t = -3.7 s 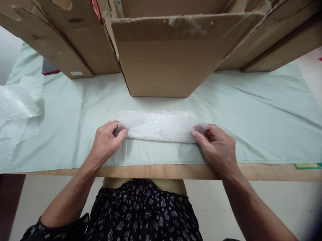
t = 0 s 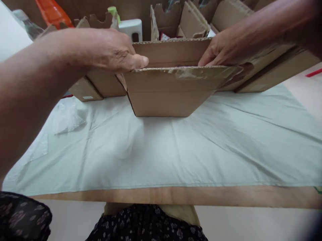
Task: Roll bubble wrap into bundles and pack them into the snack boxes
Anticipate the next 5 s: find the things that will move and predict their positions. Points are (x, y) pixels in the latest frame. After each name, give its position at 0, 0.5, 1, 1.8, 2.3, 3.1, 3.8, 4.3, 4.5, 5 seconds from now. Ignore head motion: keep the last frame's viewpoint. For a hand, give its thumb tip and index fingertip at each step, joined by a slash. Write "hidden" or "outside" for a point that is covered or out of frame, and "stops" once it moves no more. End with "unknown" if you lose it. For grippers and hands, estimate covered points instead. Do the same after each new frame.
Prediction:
long bubble wrap sheet: hidden hidden (172, 65) (239, 65) (124, 102) (134, 75) (134, 34) stops
plain cardboard snack box: (169, 82) (169, 82) (168, 81) (251, 78) (130, 112) (131, 83) (131, 47) stops
cardboard box with black print and red snacks: (107, 82) (107, 82) (107, 82) (107, 82) (107, 82) (107, 82) (107, 82) (107, 82) (107, 82) (98, 66)

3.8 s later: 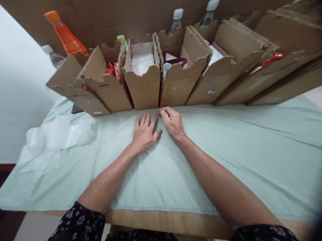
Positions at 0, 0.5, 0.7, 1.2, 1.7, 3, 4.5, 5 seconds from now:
cardboard box with black print and red snacks: (110, 80) (110, 80) (110, 80) (103, 89) (157, 120) (162, 102) stops
square bubble wrap sheet: (80, 133) (80, 133) (80, 133) (80, 133) (80, 133) (80, 131) (166, 169) (164, 175)
left hand: (159, 129)/(156, 118) (143, 156)/(144, 141) (133, 148)/(133, 137) (99, 131)/(92, 123) (121, 143)/(110, 124) (98, 138)/(98, 128) (142, 156)/(138, 138) (148, 163)/(149, 149)
right hand: (161, 110)/(157, 112) (152, 114)/(149, 113) (125, 103)/(120, 86) (109, 93)/(109, 98) (223, 124)/(225, 108) (190, 131)/(190, 127) (193, 150)/(194, 150) (175, 166)/(175, 145)

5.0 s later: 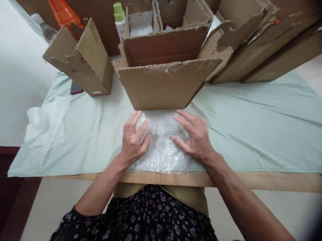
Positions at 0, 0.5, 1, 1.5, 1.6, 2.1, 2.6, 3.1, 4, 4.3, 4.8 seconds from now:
cardboard box with black print and red snacks: (164, 72) (164, 72) (164, 72) (164, 72) (164, 72) (164, 72) (164, 72) (164, 72) (164, 72) (164, 72) (159, 78)
square bubble wrap sheet: (162, 142) (163, 142) (160, 140) (159, 142) (158, 142) (156, 130) (158, 128) (158, 126) (159, 130) (156, 142) (159, 139)
left hand: (147, 133)/(149, 119) (158, 141)/(151, 122) (156, 139)/(149, 122) (151, 140)/(153, 130) (151, 140)/(153, 129) (118, 118)/(139, 122) (137, 130)/(134, 134) (136, 129)/(132, 124) (137, 129)/(137, 121) (133, 128)/(134, 121) (134, 127)/(135, 122)
right hand: (171, 134)/(172, 117) (176, 139)/(175, 120) (195, 142)/(191, 132) (182, 159)/(170, 149) (182, 161)/(169, 150) (180, 134)/(181, 139) (180, 128)/(181, 133) (175, 123)/(180, 118) (179, 130)/(181, 120) (175, 148)/(173, 132) (192, 80)/(183, 80)

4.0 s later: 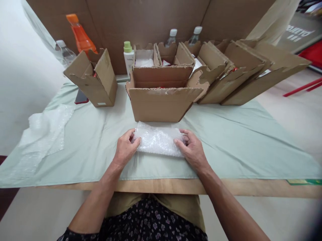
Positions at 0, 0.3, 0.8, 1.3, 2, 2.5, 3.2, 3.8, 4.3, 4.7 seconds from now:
square bubble wrap sheet: (158, 140) (155, 150) (157, 148) (155, 146) (149, 152) (147, 154) (148, 151) (148, 150) (152, 156) (153, 152)
left hand: (138, 138)/(138, 131) (134, 137)/(135, 131) (135, 136)/(136, 132) (132, 135)/(134, 130) (136, 135)/(138, 129) (137, 143)/(138, 136) (137, 165)/(140, 166) (137, 163)/(140, 160) (142, 170)/(144, 164) (144, 160)/(144, 152)
right hand: (175, 139)/(176, 131) (172, 155)/(170, 142) (185, 101)/(178, 100) (186, 117)/(181, 106) (154, 174)/(150, 176) (153, 176)/(148, 177) (157, 168)/(152, 161) (156, 175)/(151, 171) (156, 166)/(151, 164) (158, 165)/(155, 161)

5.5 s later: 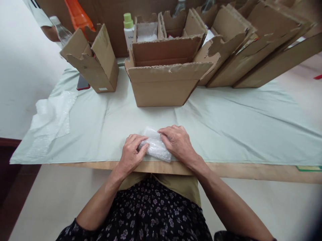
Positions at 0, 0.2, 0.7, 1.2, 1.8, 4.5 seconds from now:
cardboard box with black print and red snacks: (164, 74) (164, 74) (164, 74) (164, 74) (164, 74) (126, 89)
square bubble wrap sheet: (156, 145) (158, 147) (156, 143) (161, 140) (172, 143) (152, 80)
left hand: (146, 143)/(149, 139) (146, 141)/(149, 138) (150, 139)/(151, 137) (160, 144)/(160, 137) (169, 149)/(168, 139) (117, 110)/(109, 103)
right hand: (162, 134)/(156, 132) (167, 138)/(164, 143) (159, 153)/(160, 147) (167, 147)/(163, 141) (170, 149)/(168, 135) unknown

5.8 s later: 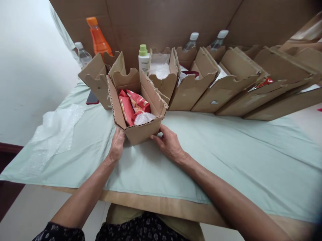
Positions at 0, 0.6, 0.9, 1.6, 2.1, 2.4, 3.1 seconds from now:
cardboard box with black print and red snacks: (137, 112) (135, 106) (129, 97) (132, 83) (133, 79) stops
square bubble wrap sheet: (144, 118) (140, 115) (135, 102) hidden hidden hidden hidden
cardboard box with white sticker: (100, 79) (100, 79) (100, 79) (100, 79) (100, 79) (100, 79) (110, 99)
right hand: (153, 136)/(151, 126) (153, 134)/(150, 125) (153, 132)/(149, 129) (153, 132)/(149, 133) (153, 131)/(149, 133) (153, 132)/(150, 133) (156, 128)/(152, 128)

